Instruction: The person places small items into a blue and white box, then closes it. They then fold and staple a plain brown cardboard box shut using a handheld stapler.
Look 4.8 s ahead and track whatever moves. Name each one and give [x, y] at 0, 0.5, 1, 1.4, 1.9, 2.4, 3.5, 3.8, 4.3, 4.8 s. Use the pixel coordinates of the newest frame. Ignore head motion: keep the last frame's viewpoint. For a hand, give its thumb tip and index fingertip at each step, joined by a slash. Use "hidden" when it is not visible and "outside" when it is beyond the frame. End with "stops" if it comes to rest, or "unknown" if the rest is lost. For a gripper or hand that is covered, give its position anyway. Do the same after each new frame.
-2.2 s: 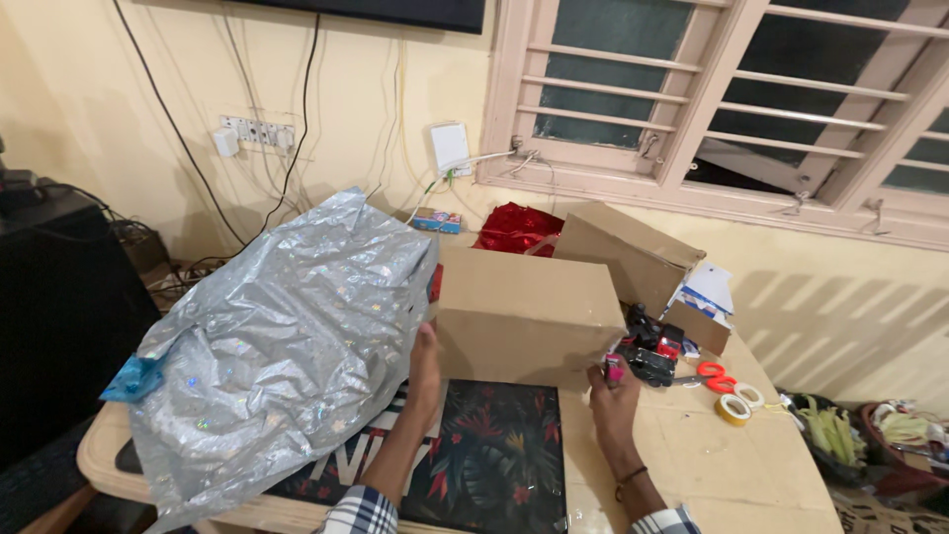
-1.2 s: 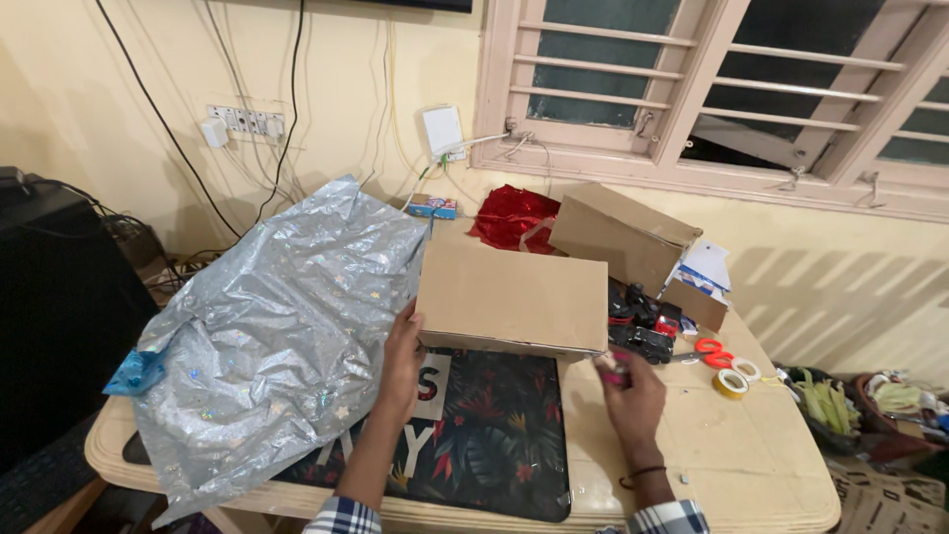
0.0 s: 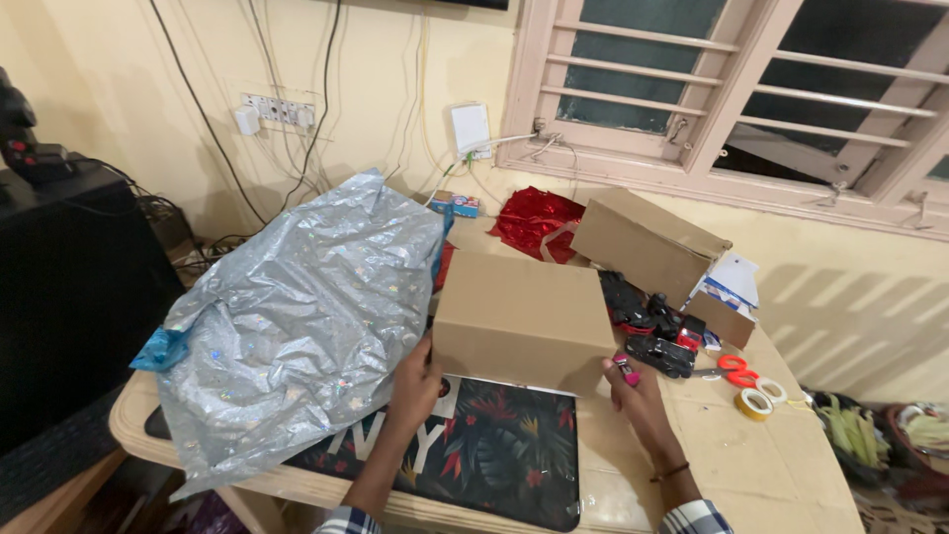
plain brown cardboard box: [523, 320] [521, 321] [516, 322] [507, 328] [509, 330] [539, 309] [541, 304] [547, 293] [553, 291] [562, 292]
small pink and silver stapler: [626, 369] [627, 370] [625, 376] [660, 381] [660, 381] [660, 381] [640, 371] [640, 383] [623, 373] [628, 360]
left hand: [432, 360]/[439, 329] [455, 327]/[439, 318] [446, 311]/[440, 306] [428, 304]/[426, 298] [498, 364]/[462, 343] [479, 322]/[475, 308] [480, 356]/[477, 361] [493, 311]/[491, 304] [530, 289]/[532, 279] [543, 298]/[542, 288]
right hand: [607, 361]/[609, 383] [625, 388]/[635, 360] [621, 393]/[629, 365] [614, 336]/[623, 313] [584, 344]/[594, 331] [587, 350]/[605, 350] [608, 364]/[617, 360] [604, 368]/[605, 362] [579, 377]/[574, 379] [589, 368]/[606, 346]

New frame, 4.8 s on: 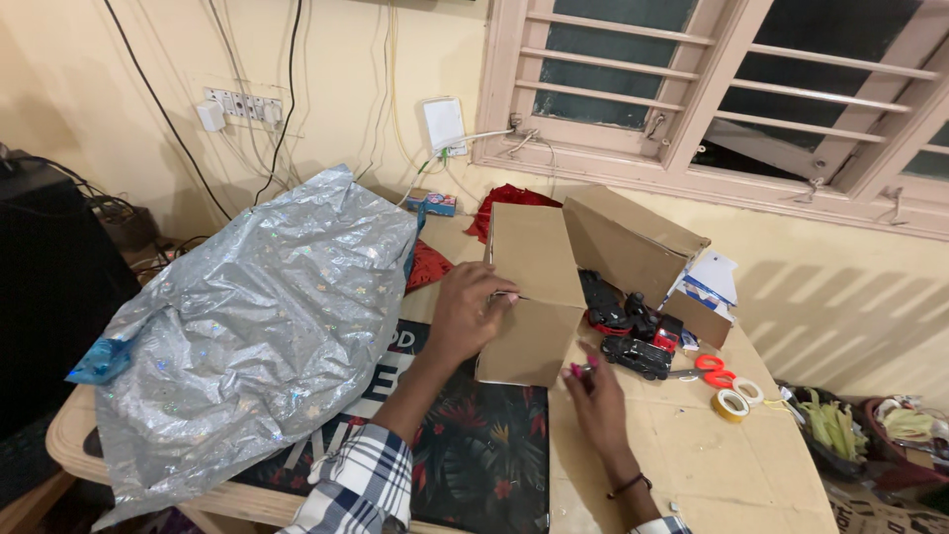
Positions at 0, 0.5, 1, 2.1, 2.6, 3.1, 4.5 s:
plain brown cardboard box: [532, 292] [532, 293] [522, 286] [516, 290] stops
small pink and silver stapler: [584, 371] [558, 362] [466, 328] [404, 309] [388, 301] [346, 288] [393, 305]
left hand: [513, 298]/[511, 287] [515, 300]/[504, 285] [517, 314]/[506, 290] [500, 307]/[500, 291] [503, 317]/[494, 277] [502, 317]/[504, 275] [501, 318]/[498, 263]
right hand: [564, 369]/[582, 346] [570, 366]/[568, 363] [519, 332]/[515, 323] [509, 303]/[528, 294] [526, 325]/[523, 285] [517, 318]/[510, 287] [530, 320]/[526, 288]

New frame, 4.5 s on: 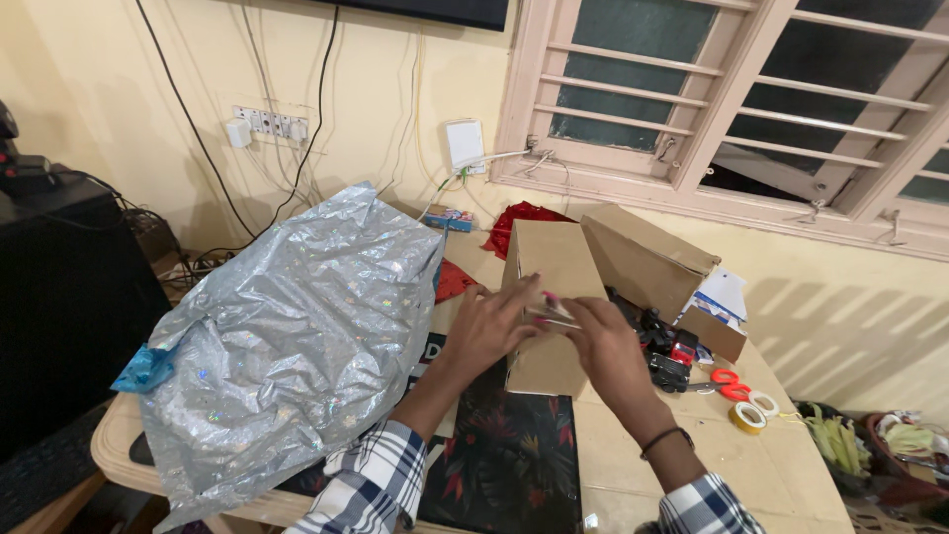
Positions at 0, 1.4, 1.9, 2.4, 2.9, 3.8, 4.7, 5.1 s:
plain brown cardboard box: [552, 301] [542, 305] [542, 306] [539, 304] [537, 300] stops
small pink and silver stapler: [555, 311] [611, 372] [604, 356] [566, 326] [542, 312] [543, 310] [542, 309] [614, 343]
left hand: [539, 330]/[535, 277] [547, 317]/[545, 303] [531, 322]/[544, 311] [527, 322]/[529, 308] [527, 321]/[530, 279] [533, 324]/[537, 293] [535, 328]/[536, 292] [519, 316]/[521, 300]
right hand: [568, 332]/[565, 301] [599, 383]/[614, 353] [596, 362]/[619, 340] [563, 340]/[573, 315] [548, 331]/[550, 304] [547, 327]/[549, 299] [548, 329]/[550, 304] [609, 353]/[625, 331]

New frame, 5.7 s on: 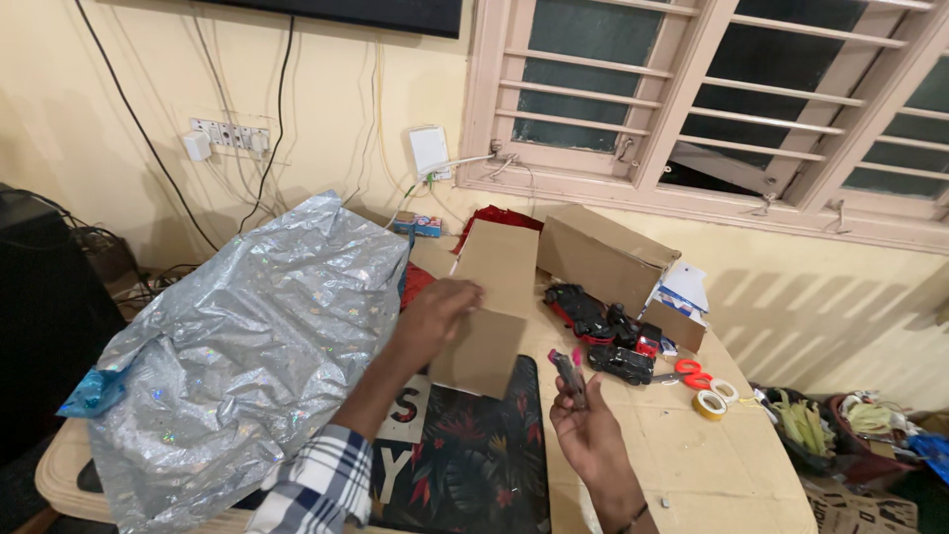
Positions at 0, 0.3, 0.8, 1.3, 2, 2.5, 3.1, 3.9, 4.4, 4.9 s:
small pink and silver stapler: [569, 375] [569, 377] [558, 362] [531, 326] [512, 313] [508, 315] [503, 313] [500, 311] [513, 318] [576, 351]
left hand: [461, 313]/[476, 298] [474, 322]/[472, 309] [494, 318]/[490, 309] [487, 322]/[489, 296] [486, 319]/[497, 291] [496, 324]/[502, 292] [494, 326]/[499, 294] [490, 321]/[496, 295] [498, 333]/[494, 285] [490, 317]/[495, 311]
right hand: [599, 378]/[568, 378] [578, 388]/[568, 384] [574, 372]/[566, 350] [525, 337]/[534, 309] [521, 329]/[518, 299] [517, 331]/[516, 302] [512, 331]/[511, 303] [515, 327]/[506, 306] [518, 333]/[524, 306] [572, 362]/[570, 346]

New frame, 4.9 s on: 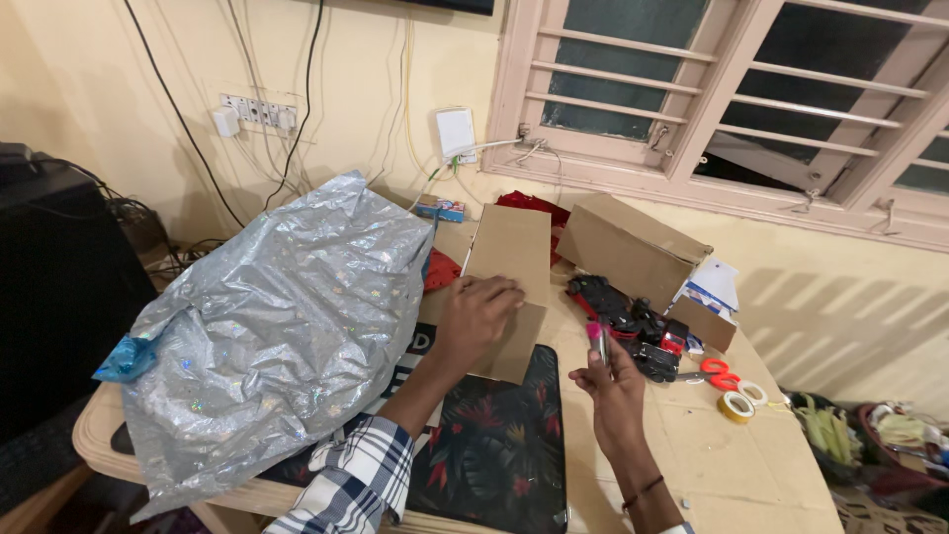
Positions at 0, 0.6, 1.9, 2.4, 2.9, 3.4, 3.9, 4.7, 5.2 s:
plain brown cardboard box: [506, 292] [518, 291] [514, 291] [525, 315] [531, 326] [532, 319] stops
small pink and silver stapler: [599, 343] [584, 375] [544, 395] [572, 403] [543, 366] [553, 359] [578, 353] [582, 402] [567, 375]
left hand: [513, 304]/[518, 298] [529, 310]/[537, 297] [477, 340]/[481, 316] [495, 318]/[501, 311] [490, 357]/[498, 337] [490, 352]/[487, 333] [502, 346]/[500, 340] [524, 340]/[521, 338] [539, 387]/[544, 357]
right hand: [595, 354]/[593, 337] [571, 380]/[577, 370] [527, 371]/[526, 376] [545, 401]/[541, 393] [533, 365]/[530, 350] [559, 362]/[545, 345] [552, 351]/[567, 334] [581, 400]/[576, 395] [563, 372]/[553, 370]

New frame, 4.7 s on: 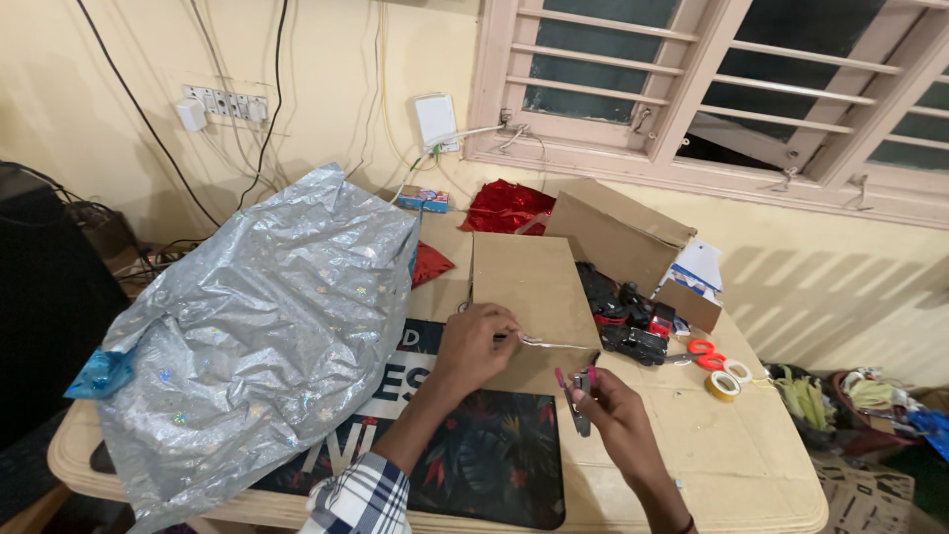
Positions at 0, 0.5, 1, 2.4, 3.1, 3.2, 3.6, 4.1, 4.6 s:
small pink and silver stapler: [577, 395] [563, 369] [572, 366] [599, 371] [535, 340] stops
left hand: [517, 336]/[514, 334] [535, 383]/[539, 353] [526, 401]/[503, 383] [524, 348]/[520, 339] [520, 349]/[513, 321] [527, 362]/[513, 309] [522, 361]/[521, 318] [521, 361]/[528, 327] [527, 356]/[531, 329]
right hand: [576, 393]/[571, 388] [557, 366]/[547, 364] [596, 349]/[586, 342] [589, 385]/[605, 344] [552, 364]/[551, 327] [552, 364]/[551, 329] stops

